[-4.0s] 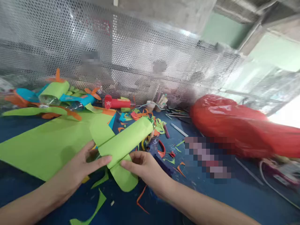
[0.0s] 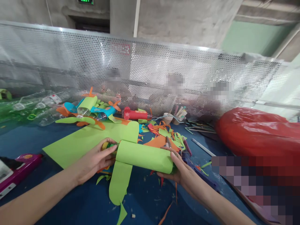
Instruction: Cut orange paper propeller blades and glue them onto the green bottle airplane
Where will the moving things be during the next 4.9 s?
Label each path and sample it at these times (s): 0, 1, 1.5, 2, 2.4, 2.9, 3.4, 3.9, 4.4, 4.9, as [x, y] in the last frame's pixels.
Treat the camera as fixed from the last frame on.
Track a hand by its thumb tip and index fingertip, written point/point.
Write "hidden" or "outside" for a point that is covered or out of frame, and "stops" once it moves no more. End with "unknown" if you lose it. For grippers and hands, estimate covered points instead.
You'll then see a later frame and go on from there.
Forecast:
green paper-covered bottle airplane: [140, 156] [141, 157] [136, 149] [120, 128] [114, 123] [114, 127] [115, 124] stops
orange paper strip: [157, 142] [157, 142] [157, 142] [157, 142] [157, 142] [157, 142] [157, 142] [159, 145] [155, 143] [153, 178]
left hand: [118, 146]/[116, 145] [119, 146]/[114, 144] [115, 141]/[111, 141] [105, 122]/[107, 122] [103, 116]/[103, 116] [100, 127]/[102, 122] [108, 133]/[109, 133] [149, 150]/[153, 147] [144, 141]/[146, 142] [139, 155]/[140, 156]
right hand: [169, 151]/[162, 144] [167, 155]/[166, 145] [168, 150]/[167, 142] [161, 162]/[159, 150] [159, 170]/[155, 156] [157, 180]/[152, 179] [156, 181]/[152, 181] [157, 183]/[152, 181] [158, 178]/[154, 161] [161, 189]/[148, 180]

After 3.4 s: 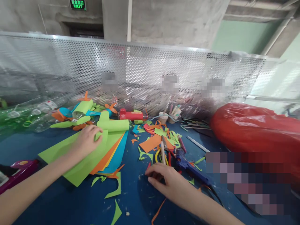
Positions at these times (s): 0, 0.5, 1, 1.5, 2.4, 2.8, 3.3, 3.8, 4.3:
orange paper strip: [151, 143] [152, 143] [147, 142] [143, 174] [138, 184] [142, 190] stops
grey marker pen: [163, 153] [163, 153] [163, 153] [163, 153] [163, 153] [161, 146] [159, 150] [148, 166] [155, 173]
left hand: [103, 135]/[104, 135] [143, 150]/[148, 146] [138, 141]/[140, 142] [132, 155]/[134, 156] [130, 163]/[130, 155] [133, 172]/[134, 167] [135, 177]/[138, 162] [133, 181]/[142, 175] [139, 194]/[148, 194]
right hand: [150, 179]/[146, 178] [150, 180]/[146, 179] [151, 175]/[148, 160] [154, 185]/[141, 178] [155, 170]/[153, 165] [162, 163]/[159, 164] [166, 155]/[162, 157] [151, 170]/[152, 168] [144, 184]/[149, 184]

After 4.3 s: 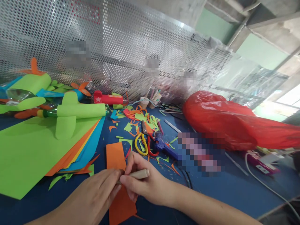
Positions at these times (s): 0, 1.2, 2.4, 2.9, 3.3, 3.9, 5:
orange paper strip: [119, 183] [119, 183] [119, 183] [119, 183] [119, 183] [119, 183] [127, 194]
grey marker pen: [136, 176] [142, 143] [129, 161] [129, 161] [134, 157] [140, 158] [144, 149]
left hand: [116, 186]/[126, 181] [116, 192]/[119, 174] [118, 215]/[124, 185] [120, 216]/[126, 185] [119, 216]/[125, 185] [119, 216]/[124, 186] [122, 219]/[126, 184]
right hand: [121, 177]/[128, 172] [137, 140]/[137, 141] [124, 155]/[131, 160] [122, 157]/[130, 161] [128, 151]/[135, 156] [136, 153]/[142, 156] [141, 138]/[143, 146]

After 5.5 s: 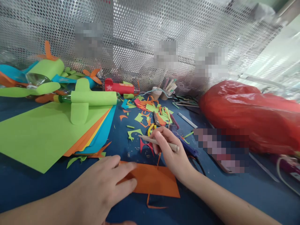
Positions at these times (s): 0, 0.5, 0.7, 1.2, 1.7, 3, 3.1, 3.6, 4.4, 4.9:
orange paper strip: [145, 179] [136, 178] [138, 183] stops
grey marker pen: [159, 142] [159, 141] [158, 142] [145, 151] [142, 153] [153, 151] [154, 151] [159, 140] [148, 155] [144, 153]
left hand: [137, 220]/[136, 184] [134, 221]/[137, 182] [140, 221]/[138, 181] [139, 217]/[139, 177] [136, 210]/[137, 174] [136, 209]/[137, 175] [136, 210]/[137, 175] [130, 189]/[136, 165] [123, 164]/[129, 150] [126, 160]/[130, 157]
right hand: [155, 131]/[154, 141] [156, 129]/[153, 138] [150, 133]/[151, 140] [137, 145]/[144, 149] [133, 147]/[141, 151] [146, 145]/[152, 150] [146, 146]/[153, 150] [156, 130]/[155, 136] [144, 143]/[153, 151] [143, 139]/[151, 148]

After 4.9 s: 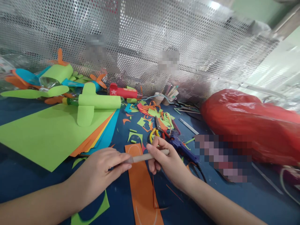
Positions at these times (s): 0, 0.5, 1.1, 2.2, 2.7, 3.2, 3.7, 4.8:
orange paper strip: [142, 186] [142, 186] [142, 186] [143, 183] [138, 169] [124, 169] [116, 163] [115, 165]
grey marker pen: [146, 157] [146, 152] [142, 130] stops
scissors with yellow and red handles: [158, 132] [158, 132] [158, 132] [158, 132] [165, 122] [182, 127] [153, 160] hidden
left hand: [129, 163]/[133, 160] [132, 155]/[134, 149] [128, 142]/[132, 144] [134, 165]/[130, 149] [133, 145]/[134, 134] [129, 135]/[131, 136] [129, 127]/[128, 129] [129, 130]/[131, 133]
right hand: [146, 143]/[154, 152] [156, 134]/[154, 147] [159, 132]/[154, 126] [160, 141]/[167, 142] [164, 130]/[163, 135] [160, 137]/[162, 136] [165, 195]/[136, 166] unknown

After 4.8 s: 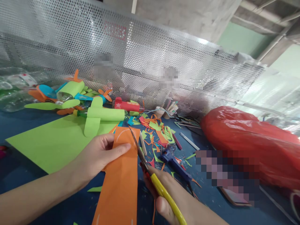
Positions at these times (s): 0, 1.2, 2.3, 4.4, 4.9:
orange paper strip: [121, 175] [126, 176] [106, 161] [89, 170] [87, 171]
scissors with yellow and red handles: hidden [150, 171] [151, 169] [149, 177] [149, 176]
left hand: [133, 144]/[134, 146] [133, 143]/[132, 147] [124, 137]/[123, 142] [126, 152]/[134, 156] [128, 152]/[135, 157]

